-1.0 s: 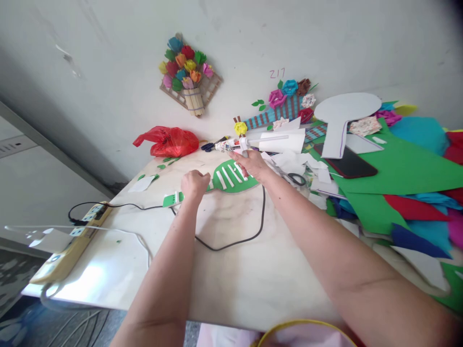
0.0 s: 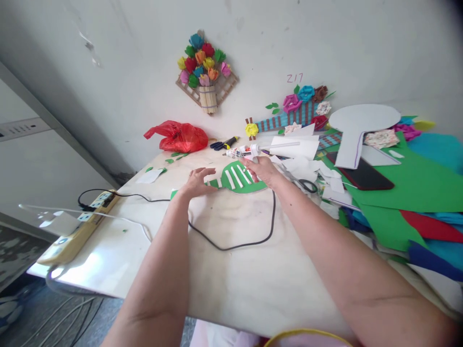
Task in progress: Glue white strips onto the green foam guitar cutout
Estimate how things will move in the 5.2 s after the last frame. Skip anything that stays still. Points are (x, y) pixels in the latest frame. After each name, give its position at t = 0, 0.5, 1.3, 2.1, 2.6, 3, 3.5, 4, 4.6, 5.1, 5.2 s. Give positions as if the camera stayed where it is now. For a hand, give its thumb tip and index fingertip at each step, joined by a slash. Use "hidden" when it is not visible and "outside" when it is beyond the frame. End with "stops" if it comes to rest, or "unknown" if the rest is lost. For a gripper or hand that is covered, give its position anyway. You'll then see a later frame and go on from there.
white hot glue gun: (247, 152) (244, 156) (241, 159) (241, 159) (241, 163) (237, 171) (237, 172) (237, 172) (240, 165) (243, 157) (245, 153)
left hand: (216, 189)/(217, 173) (210, 193)/(204, 174) (221, 191)/(220, 174) (217, 188)/(218, 171) (216, 189)/(216, 172) (217, 189)/(216, 172) (218, 190)/(214, 178) stops

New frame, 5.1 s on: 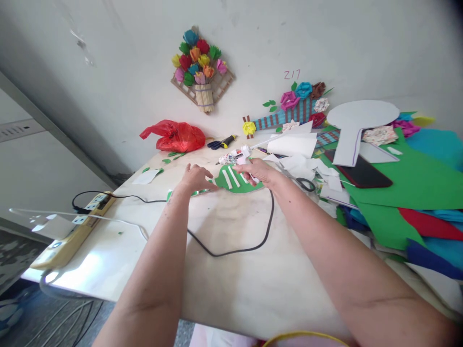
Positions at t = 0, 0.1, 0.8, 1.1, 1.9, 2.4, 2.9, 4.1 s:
white hot glue gun: (239, 156) (241, 153) (247, 149) (256, 146) (247, 151) (244, 153) stops
left hand: (219, 188)/(213, 180) (219, 187)/(214, 179) (208, 175)/(209, 175) (188, 170)/(183, 168) (215, 178)/(214, 175) (217, 179)/(214, 177) (218, 182)/(216, 178) (219, 182)/(217, 178)
right hand: (233, 167)/(240, 173) (236, 162)/(239, 169) (240, 156)/(242, 163) (250, 146)/(246, 155) (241, 153)/(239, 162) (237, 157)/(237, 166) stops

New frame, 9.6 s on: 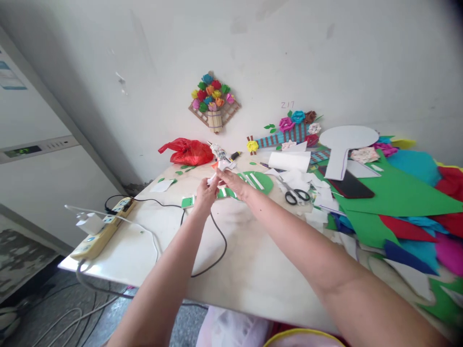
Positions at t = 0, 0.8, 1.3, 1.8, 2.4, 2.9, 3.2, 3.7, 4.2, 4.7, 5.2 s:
white hot glue gun: (221, 160) (187, 184) (191, 184) stops
green foam guitar cutout with white strips: (239, 187) (239, 187) (239, 187) (239, 187) (239, 187) (238, 187) (237, 187) (247, 177) (257, 159) (234, 165) (241, 172)
left hand: (218, 175)/(216, 182) (187, 182)/(186, 192) (213, 174)/(206, 177) (223, 180)/(219, 181) (230, 197)/(230, 183) (232, 197)/(229, 182) (232, 197)/(228, 180) (242, 195)/(236, 172) (236, 176)/(236, 186) (232, 176)/(232, 173) (235, 186)/(236, 176)
right hand: (217, 170)/(214, 173) (258, 173)/(256, 174) (247, 179)/(247, 181) (258, 168)/(257, 170) (268, 182)/(270, 179) (264, 176)/(271, 175) (266, 173)/(269, 174) (278, 161)/(277, 163) (292, 161)/(295, 159) (267, 170)/(264, 172) (274, 170)/(272, 172)

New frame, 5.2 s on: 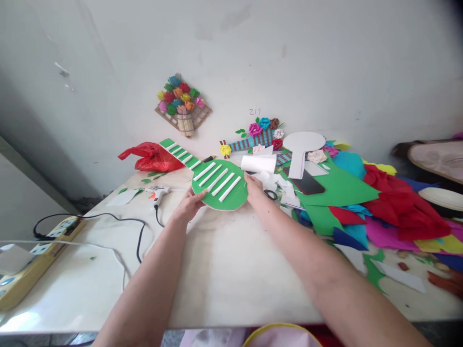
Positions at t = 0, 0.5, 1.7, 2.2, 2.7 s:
green foam guitar cutout with white strips: (210, 178) (215, 171) (221, 185) (214, 187) (221, 197)
left hand: (207, 192)/(208, 183) (211, 183)/(208, 178) (198, 187)/(206, 186) (194, 190)/(198, 191) unknown
right hand: (245, 174)/(243, 176) (249, 173)/(243, 175) (244, 195)/(241, 180) (245, 190)/(245, 193) (248, 188)/(247, 189)

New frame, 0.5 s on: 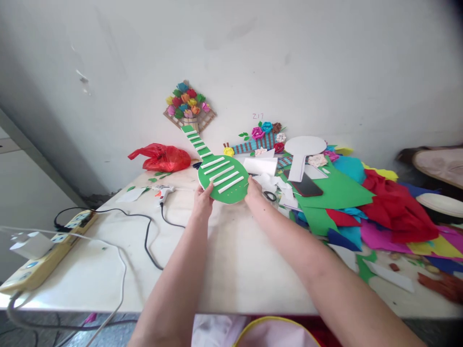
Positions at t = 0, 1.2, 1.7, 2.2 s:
green foam guitar cutout with white strips: (217, 172) (223, 185) (216, 187) (222, 196)
left hand: (213, 183)/(211, 178) (201, 186)/(208, 185) (198, 189)/(201, 190) unknown
right hand: (250, 175)/(244, 176) (244, 195)/(241, 180) (245, 190)/(245, 193) (248, 188)/(247, 189)

